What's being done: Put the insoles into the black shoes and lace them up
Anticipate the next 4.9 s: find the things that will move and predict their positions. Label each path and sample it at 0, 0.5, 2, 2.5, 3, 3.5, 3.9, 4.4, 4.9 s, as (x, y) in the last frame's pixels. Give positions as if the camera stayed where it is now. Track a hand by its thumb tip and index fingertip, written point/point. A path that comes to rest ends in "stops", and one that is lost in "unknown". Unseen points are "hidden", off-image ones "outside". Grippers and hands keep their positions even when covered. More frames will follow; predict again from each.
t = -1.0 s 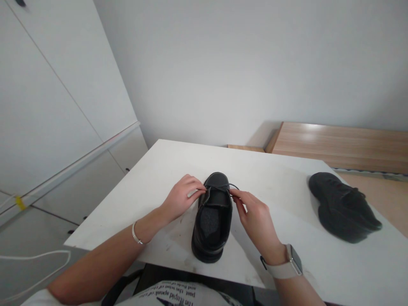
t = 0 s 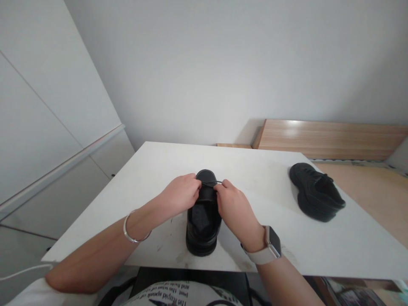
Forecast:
left hand: (196, 189)/(196, 195) (184, 117)/(182, 118) (146, 159)/(144, 158) (183, 185)/(185, 188) (193, 191)/(196, 193) (193, 191)/(197, 193) (198, 196)/(201, 189) (198, 192)/(198, 197) (185, 145)/(183, 149)
right hand: (220, 192)/(214, 194) (236, 142)/(230, 143) (271, 178)/(272, 180) (230, 191)/(228, 192) (225, 192)/(221, 195) (224, 193)/(219, 194) (223, 194)/(215, 192) (217, 194)/(212, 197) (233, 154)/(227, 156)

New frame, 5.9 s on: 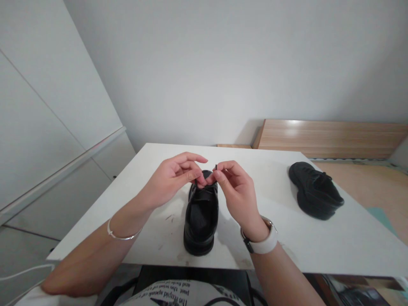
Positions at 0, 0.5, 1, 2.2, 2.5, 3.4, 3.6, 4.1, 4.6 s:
black shoelace: (207, 182) (205, 188) (204, 189) (204, 189) (205, 190) (207, 192) (205, 187) (205, 192) (207, 189)
left hand: (205, 170)/(206, 165) (174, 174)/(176, 174) (192, 194)/(196, 197) (198, 200)/(202, 193) (192, 197)/(199, 197) (216, 187)/(213, 190) (213, 184)/(209, 198) (207, 192)/(212, 192) (204, 195)/(207, 198)
right hand: (214, 171)/(215, 173) (242, 180)/(243, 181) (223, 196)/(220, 199) (216, 201)/(208, 191) (220, 200)/(211, 199) (207, 179)/(203, 178) (211, 184)/(206, 182) (215, 200)/(209, 196) (211, 189)/(209, 190)

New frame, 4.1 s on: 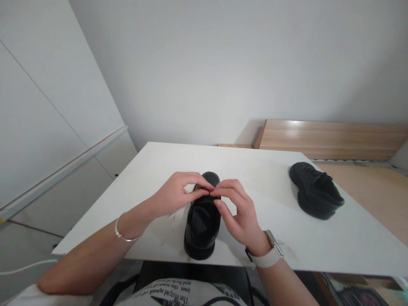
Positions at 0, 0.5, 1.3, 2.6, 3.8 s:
black shoelace: (208, 190) (209, 187) (210, 187) (214, 200) (208, 193)
left hand: (209, 191)/(214, 190) (207, 193)/(209, 196) (214, 189)/(209, 188) (209, 199)/(215, 203) (198, 198)/(201, 199)
right hand: (218, 198)/(211, 194) (213, 188)/(211, 188) (207, 192)/(206, 191) (216, 191)/(208, 189) (219, 195)/(216, 195)

